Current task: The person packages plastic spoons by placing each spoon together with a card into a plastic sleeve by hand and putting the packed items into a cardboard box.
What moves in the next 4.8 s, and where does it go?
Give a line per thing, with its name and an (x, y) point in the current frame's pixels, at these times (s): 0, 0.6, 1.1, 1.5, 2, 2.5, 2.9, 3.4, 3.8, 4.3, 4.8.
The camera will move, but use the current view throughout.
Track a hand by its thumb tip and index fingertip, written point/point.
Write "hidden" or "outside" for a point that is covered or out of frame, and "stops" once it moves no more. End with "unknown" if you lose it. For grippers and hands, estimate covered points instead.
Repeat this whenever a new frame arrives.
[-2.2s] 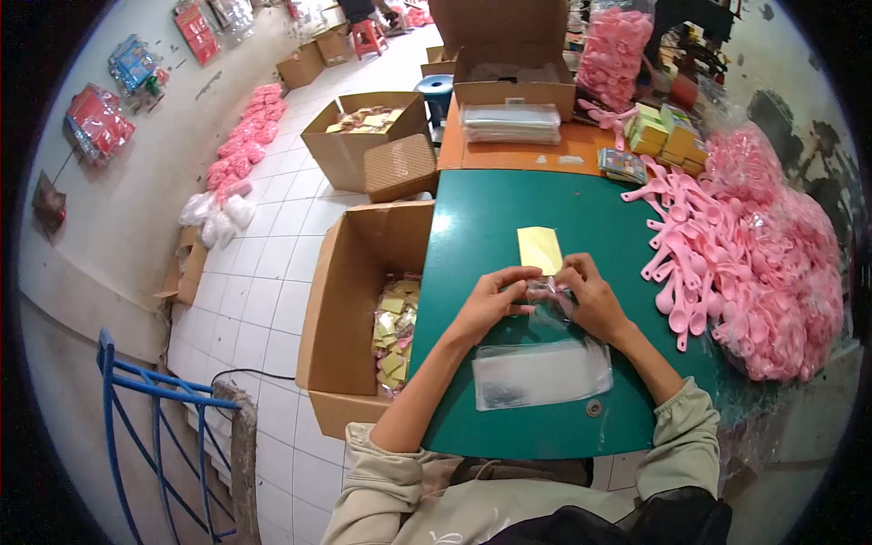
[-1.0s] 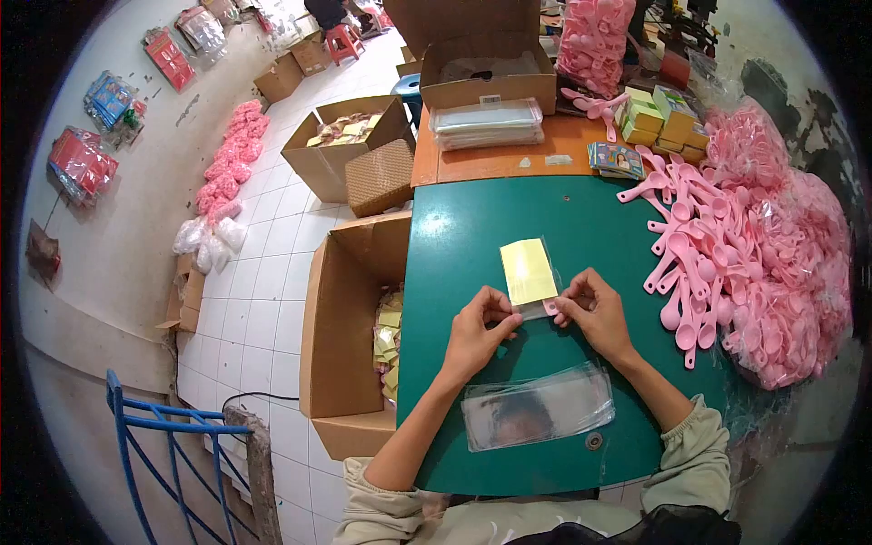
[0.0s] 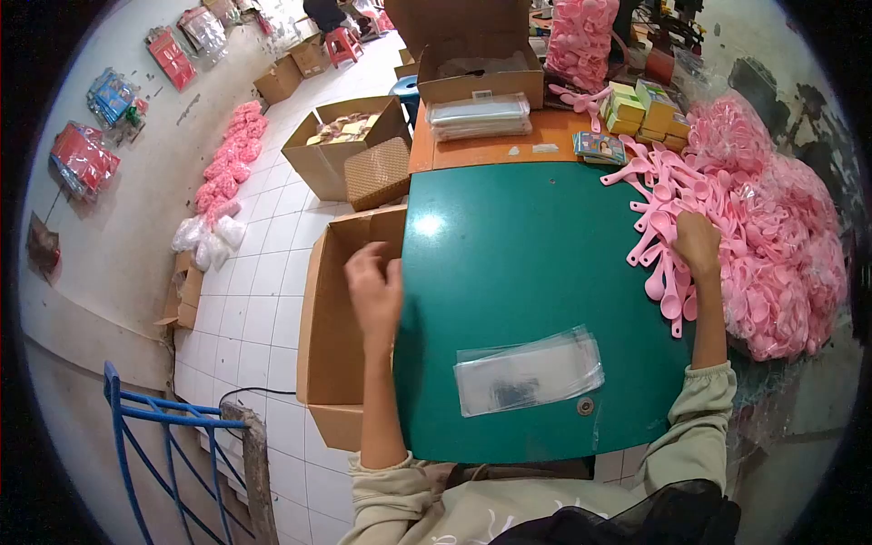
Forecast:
pink plastic spoon: hidden (643, 223) (573, 255) (561, 272) (553, 310) (537, 280) (497, 338) (509, 338) (515, 317) (505, 291) (495, 291)
clear plastic sleeve: (529, 371) (550, 342) (529, 304) (531, 314) (537, 315) (525, 304) (501, 330) (517, 316) (526, 296) (515, 269) (505, 274)
printed card with yellow back: hidden hidden hidden hidden hidden hidden hidden (608, 143) (580, 225) (583, 226) (572, 234)
left hand: (397, 261)/(382, 245) (545, 318)/(546, 311) (530, 287)/(532, 278) (535, 294)/(535, 269) (542, 301)/(542, 264) (518, 278)/(538, 282) (506, 269)/(531, 272) (506, 274)/(528, 281) (538, 245)/(551, 257) (534, 224)/(548, 239) (526, 227)/(537, 239)
right hand: (677, 234)/(681, 229) (643, 243)/(656, 234) (594, 248)/(589, 246) (583, 257)/(575, 254) (574, 286)/(565, 277) (554, 259)/(563, 239) (557, 296)/(524, 297) (631, 145)/(636, 147) (608, 220)/(603, 212) (609, 222)/(614, 216) (599, 224)/(600, 220)

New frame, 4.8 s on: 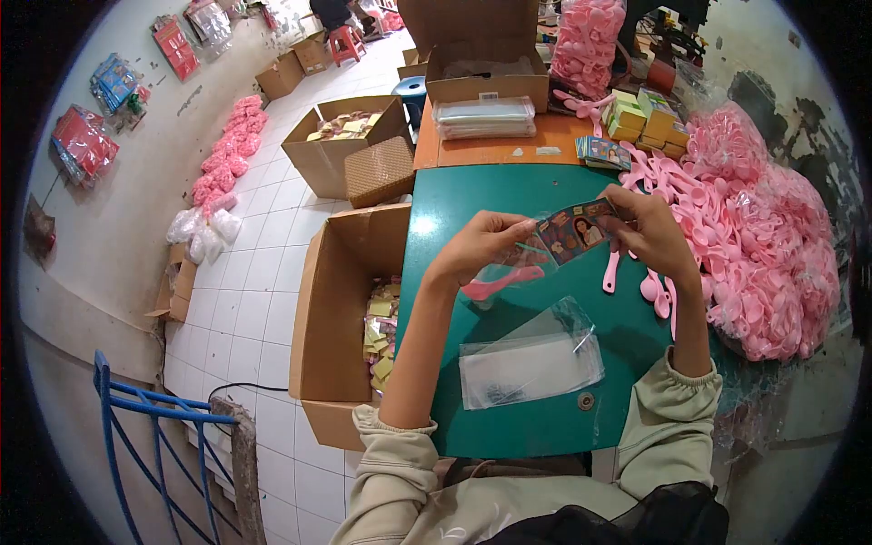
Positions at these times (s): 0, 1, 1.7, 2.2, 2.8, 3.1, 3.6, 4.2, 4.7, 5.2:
pink plastic spoon: (501, 283) (507, 286) (535, 246) (551, 205) (544, 238) (541, 254) (535, 278) (540, 277) stops
clear plastic sleeve: (511, 267) (528, 267) (547, 234) (557, 211) (521, 249) (521, 250) (523, 260) (526, 258) (528, 248) (528, 250)
printed card with yellow back: (578, 230) (564, 251) (549, 227) (546, 199) (519, 235) (520, 236) (521, 245) stops
left hand: (534, 221)/(543, 234) (548, 241)/(557, 226) (514, 245)/(518, 211) (513, 251)/(504, 232) (507, 287)/(499, 251) (509, 284)/(499, 252) (512, 290)/(505, 257) (518, 281)/(530, 275) (519, 287)/(515, 281) (523, 282)/(515, 284)
right hand: (603, 221)/(605, 217) (582, 247)/(578, 245) (578, 231)/(589, 233) (568, 220)/(567, 203) (527, 307)/(529, 299) (522, 310)/(526, 303) (649, 301)/(647, 283) (570, 315)/(572, 274) (558, 281)/(558, 275) (556, 270)/(556, 272)

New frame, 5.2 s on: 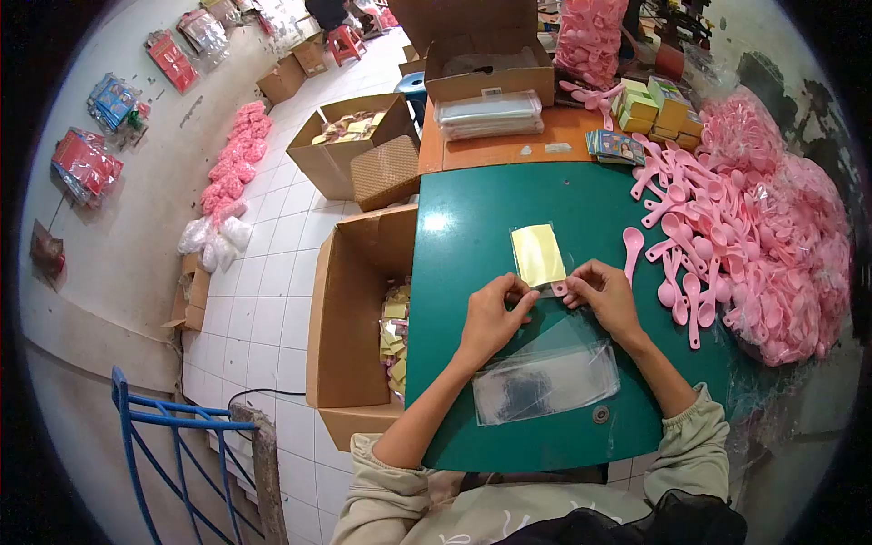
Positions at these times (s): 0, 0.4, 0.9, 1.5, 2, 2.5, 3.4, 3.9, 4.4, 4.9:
pink plastic spoon: (557, 286) (558, 286) (556, 288) (542, 291) (480, 246) stops
clear plastic sleeve: (540, 260) (540, 260) (538, 262) (531, 261) (466, 224) stops
printed card with yellow back: (538, 255) (539, 253) (536, 255) (531, 254) (464, 218) stops
pink plastic spoon: (632, 252) (632, 252) (632, 252) (632, 252) (622, 263) (598, 275) (593, 302) (585, 326) (511, 372) (520, 340)
clear plastic sleeve: hidden hidden hidden (545, 378) (565, 355) (542, 328) (544, 325) (562, 333) (525, 339) (534, 316)
left hand: (536, 294)/(527, 296) (536, 289)/(528, 293) (530, 287)/(519, 283) (517, 285)/(515, 267) (561, 345)/(566, 314) (548, 315)/(547, 310) (554, 322)/(554, 309) (558, 317)/(569, 324) (536, 296)/(558, 313) (534, 283)/(555, 296)
right hand: (569, 280)/(570, 281) (570, 278)/(577, 276) (568, 282)/(564, 270) (571, 283)/(564, 264) (631, 278)/(634, 246) (622, 271)/(607, 253) (610, 281)/(611, 252) (600, 290)/(609, 268) (564, 364)/(552, 322) (639, 149)/(649, 149)

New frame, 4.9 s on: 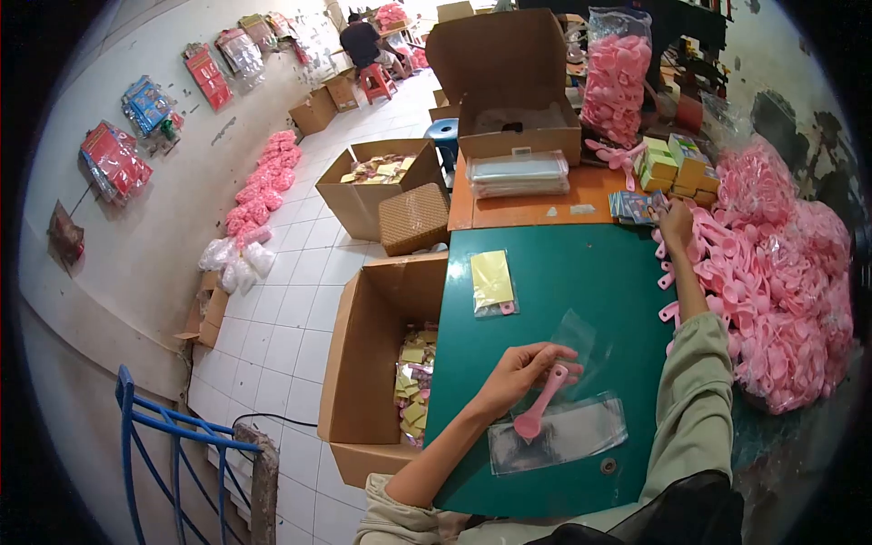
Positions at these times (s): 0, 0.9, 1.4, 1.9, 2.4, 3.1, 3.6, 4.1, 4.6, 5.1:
pink plastic spoon: (541, 402) (556, 398) (554, 409) (578, 382) (581, 371) (571, 365) (581, 365) (592, 345) hidden hidden
clear plastic sleeve: (552, 375) (568, 384) (582, 392) (584, 369) (590, 358) (577, 352) (587, 353) (596, 335) (570, 337) (568, 335)
printed card with yellow back: (635, 204) (619, 354) (608, 378) (584, 361) (586, 349) (589, 345) (586, 345) (594, 325) (570, 319) (569, 322)
left hand: (555, 346)/(572, 358) (594, 355)/(598, 349) (591, 374)/(595, 333) (564, 366)/(553, 319) (559, 361)/(559, 322) (558, 364)/(559, 323) (557, 364)/(557, 319) (551, 348)/(542, 315) (551, 361)/(545, 337) (558, 365)/(557, 338)
right hand: (658, 209)/(668, 208) (629, 363)/(626, 354) (626, 375)/(623, 375) (609, 363)/(621, 364) (615, 351)/(627, 356) (609, 354)/(608, 351) (612, 352)/(619, 359) (616, 341)/(620, 337) (571, 397)/(570, 379) (563, 400)/(566, 389)

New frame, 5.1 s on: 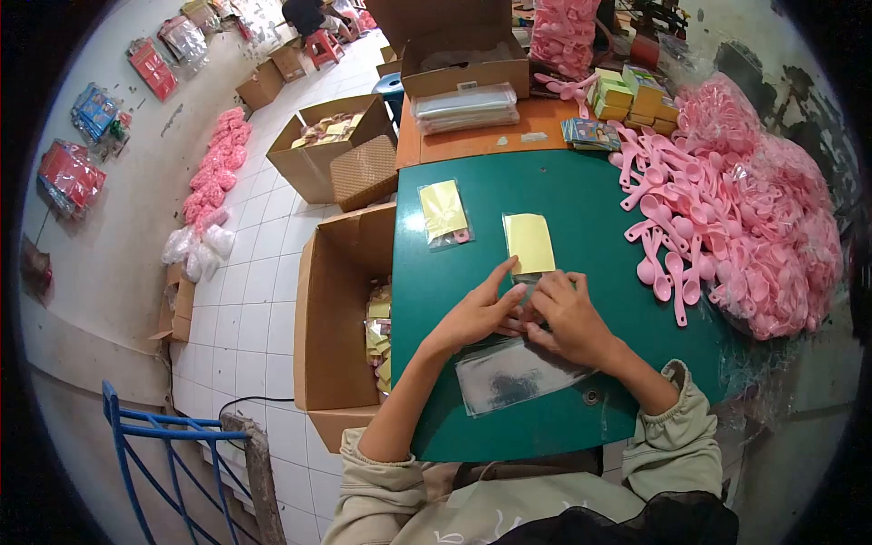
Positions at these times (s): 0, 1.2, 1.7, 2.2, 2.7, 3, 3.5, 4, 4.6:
clear plastic sleeve: (529, 256) (536, 253) (532, 246) (531, 247) (422, 217) (342, 250) hidden hidden hidden
printed card with yellow back: (529, 243) (530, 234) (530, 239) (529, 240) (420, 209) (342, 250) hidden hidden hidden
pink plastic spoon: hidden hidden hidden hidden hidden hidden hidden (596, 255) (581, 273)
clear plastic sleeve: hidden hidden hidden hidden hidden (531, 365) (551, 357) (538, 337) (531, 321)
left hand: (521, 287)/(518, 261) (524, 291)/(528, 272) (527, 285)/(518, 284) (526, 284)/(519, 262) (450, 242)/(442, 217) (363, 261)/(341, 242) (565, 342)/(556, 322) (544, 306)/(540, 292) (541, 297)/(538, 274)
right hand: (532, 326)/(534, 314) (560, 280)/(564, 268) (561, 268)/(564, 266) (559, 266)/(555, 252) (561, 268)/(555, 264) (589, 246)/(586, 237) (672, 231)/(675, 220) (621, 242)/(624, 219) (605, 256)/(612, 233)

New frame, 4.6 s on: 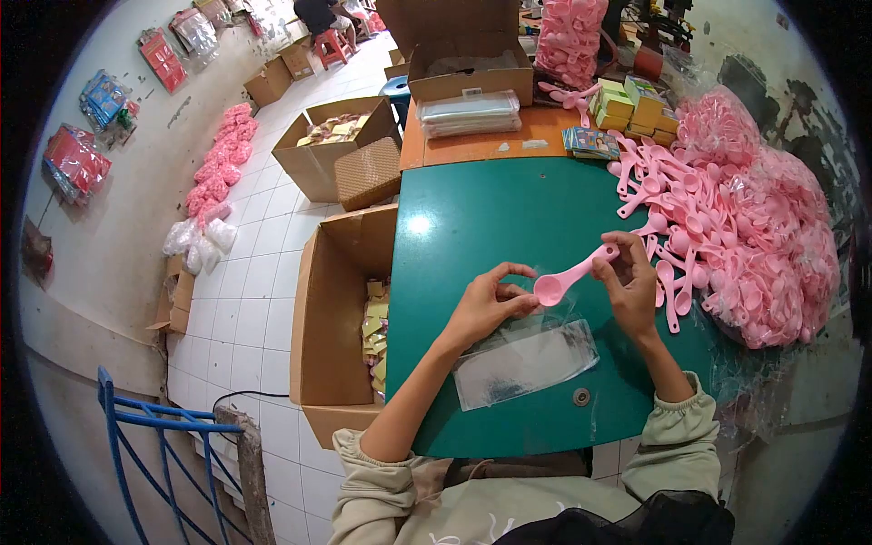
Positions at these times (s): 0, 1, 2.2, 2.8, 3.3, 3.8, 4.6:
pink plastic spoon: (574, 275) (557, 293) (489, 269) (498, 246) (525, 269) (538, 214) (522, 182)
clear plastic sleeve: (525, 322) (530, 311) (506, 254) (509, 232) (534, 258) (544, 197) (531, 171)
printed card with yellow back: hidden (595, 140) (562, 159) (563, 196) (549, 248) (536, 190) (524, 160)
left hand: (535, 298)/(532, 276) (530, 290)/(540, 299) (506, 206)/(522, 218) (522, 187)/(533, 198) (554, 233)/(538, 182) (511, 202)/(502, 156) (483, 161)/(461, 140)
right hand: (597, 260)/(606, 238) (581, 273)/(593, 259) (599, 163)/(589, 143) (600, 186)/(587, 171) (570, 237)/(567, 225) (571, 190)/(586, 194) (583, 176)/(564, 182)

